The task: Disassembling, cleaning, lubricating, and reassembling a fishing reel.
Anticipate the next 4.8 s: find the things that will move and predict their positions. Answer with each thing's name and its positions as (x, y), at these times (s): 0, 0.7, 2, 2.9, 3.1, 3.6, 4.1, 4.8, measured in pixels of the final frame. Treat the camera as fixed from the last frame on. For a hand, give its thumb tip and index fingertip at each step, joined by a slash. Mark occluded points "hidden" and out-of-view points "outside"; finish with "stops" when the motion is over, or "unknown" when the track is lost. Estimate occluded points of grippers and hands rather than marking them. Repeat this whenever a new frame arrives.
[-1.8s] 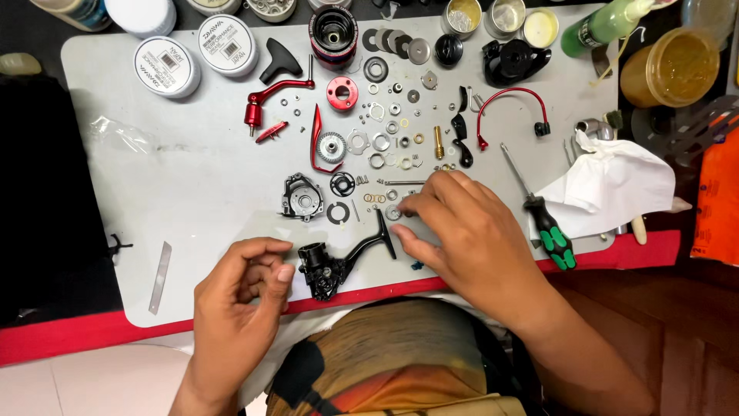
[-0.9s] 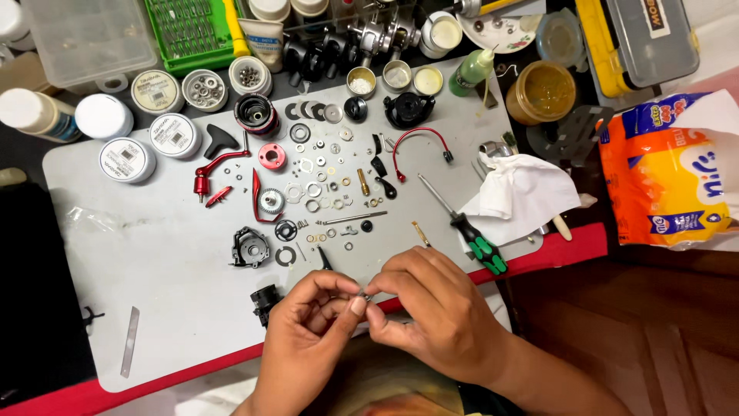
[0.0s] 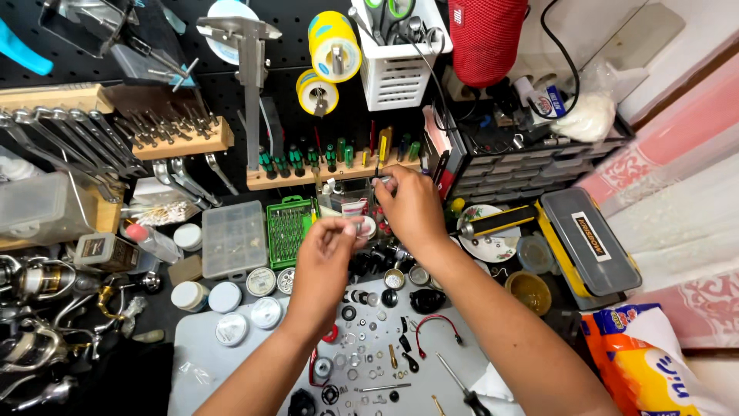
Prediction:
small grey metal gear: (357, 228) (347, 291) outside outside stops
long dark-handled paintbrush: (376, 179) (436, 297) outside outside outside outside outside outside
left hand: (351, 228)/(353, 224) (333, 292)/(336, 286) outside outside outside stops
right hand: (379, 183)/(381, 175) (430, 276)/(449, 239) outside outside outside outside outside outside

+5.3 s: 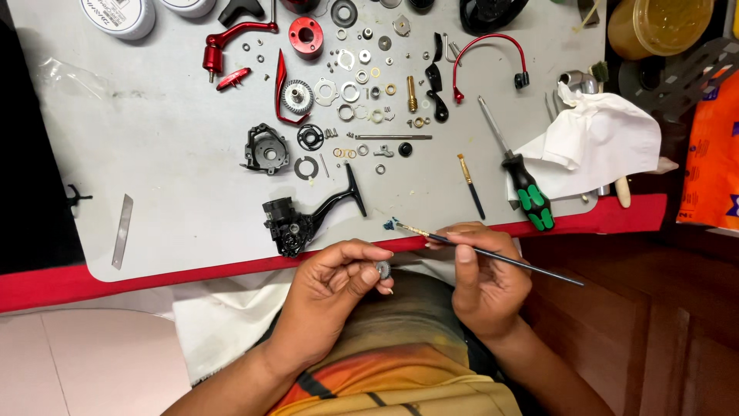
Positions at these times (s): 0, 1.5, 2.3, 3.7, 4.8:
long dark-handled paintbrush: (490, 254) (487, 248) (502, 273) (496, 241) (501, 268)
left hand: (376, 270)/(386, 257) (385, 261)/(388, 254) (385, 258)/(388, 251) (375, 251)/(382, 240) (383, 255)/(386, 249)
right hand: (463, 248)/(454, 238) (479, 251)/(462, 252) (480, 271)/(464, 269) (484, 240)/(471, 240) (481, 269)/(467, 266)

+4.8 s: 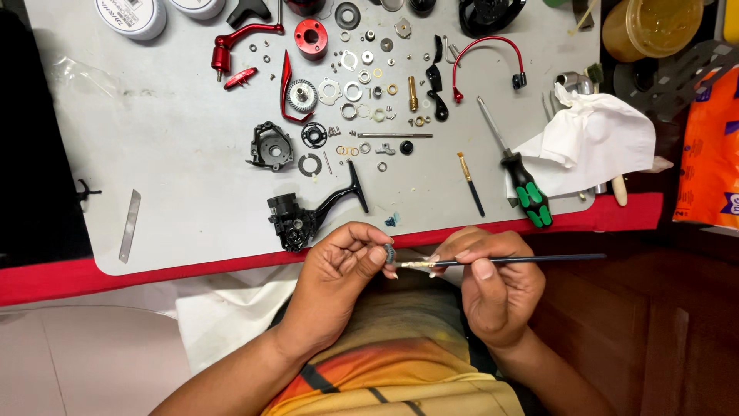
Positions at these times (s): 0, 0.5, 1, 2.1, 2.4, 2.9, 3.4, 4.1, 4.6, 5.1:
long dark-handled paintbrush: (499, 260) (499, 260) (486, 237) (477, 239) (483, 240) (504, 258) (483, 241) (483, 233) (481, 237) (491, 247)
right hand: (480, 261)/(466, 259) (481, 259)/(464, 257) (459, 230)/(448, 224) (465, 242)/(449, 241) (470, 241)/(455, 244) (487, 257)/(472, 257) (456, 235)/(446, 230) (477, 237)/(461, 237) (475, 238)/(458, 241) (475, 249)/(460, 250)

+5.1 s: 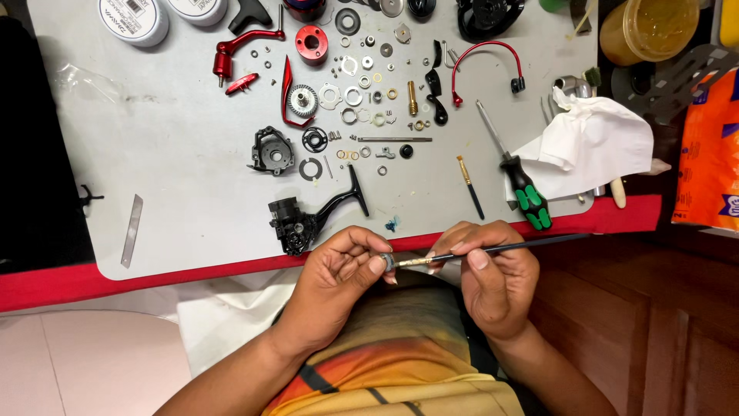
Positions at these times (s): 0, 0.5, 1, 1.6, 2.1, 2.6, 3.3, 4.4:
long dark-handled paintbrush: (490, 250) (483, 242) (489, 234) (475, 241) (486, 253) (505, 251) (480, 232) (478, 241)
right hand: (474, 251)/(459, 253) (459, 236)/(450, 231) (476, 232)/(465, 234) (467, 242)/(451, 247) (465, 256)/(454, 258) (480, 246)/(469, 246) (457, 226)/(445, 227) (465, 241)/(448, 244)

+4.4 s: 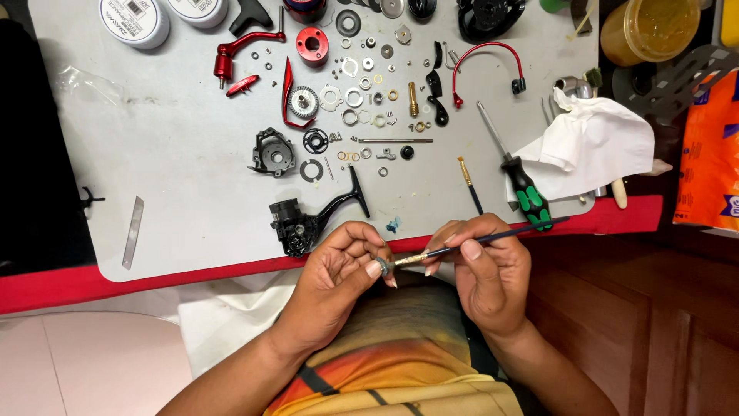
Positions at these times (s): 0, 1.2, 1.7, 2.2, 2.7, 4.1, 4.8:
small grey metal gear: (383, 266) (377, 268) (382, 267) (383, 269) (384, 271) (386, 270) (394, 278)
left hand: (380, 262)/(382, 247) (378, 265)/(373, 263) (380, 265)/(378, 254) (380, 268)/(376, 251) (382, 269)/(380, 251) (383, 271)/(377, 242) (392, 277)/(379, 247)
right hand: (466, 242)/(449, 245) (451, 238)/(445, 235) (465, 234)/(450, 240) (463, 236)/(447, 242) (469, 248)/(455, 252) (478, 233)/(464, 240) (458, 233)/(449, 243)

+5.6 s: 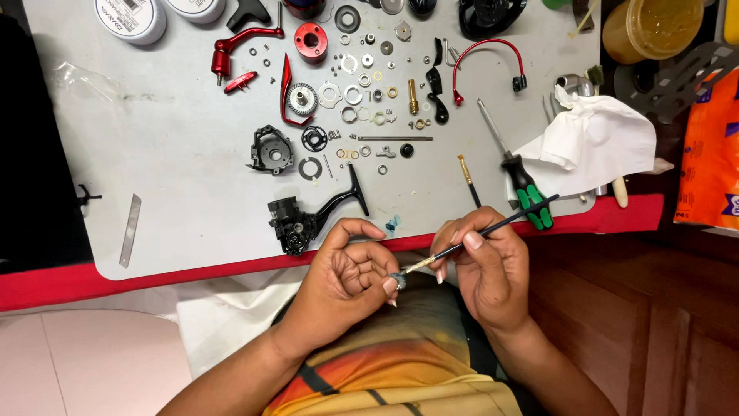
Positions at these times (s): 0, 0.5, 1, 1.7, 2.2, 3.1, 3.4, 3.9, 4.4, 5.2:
small grey metal gear: (398, 281) (397, 280) (394, 284) (390, 271) (394, 275) (389, 262) (449, 219) (533, 160) (520, 150) (446, 214)
long dark-handled paintbrush: (478, 235) (502, 249) (488, 217) (489, 241) (489, 210) (442, 170) stops
short paintbrush with gold tip: (470, 183) (470, 183) (470, 183) (470, 183) (470, 183) (481, 180) (511, 183) outside outside (537, 140)
open jar of amber grease: (651, 29) (651, 29) (651, 29) (651, 29) (651, 29) (651, 29) (651, 29) (651, 29) (651, 20) (490, 208)
left hand: (396, 283)/(381, 240) (397, 279)/(378, 247) (387, 286)/(383, 252) (389, 290)/(390, 258) (392, 288)/(399, 265) (385, 269)/(396, 252) (445, 224)/(456, 213) (532, 159)/(537, 157) (516, 149)/(522, 145) (443, 216)/(448, 205)
right hand: (467, 235)/(456, 245) (483, 254)/(474, 260) (487, 223)/(482, 198) (484, 248)/(477, 243) (491, 218)/(483, 200) (484, 203)/(494, 182) (523, 207)/(526, 178) outside (645, 15)/outside (484, 227)/(519, 144)

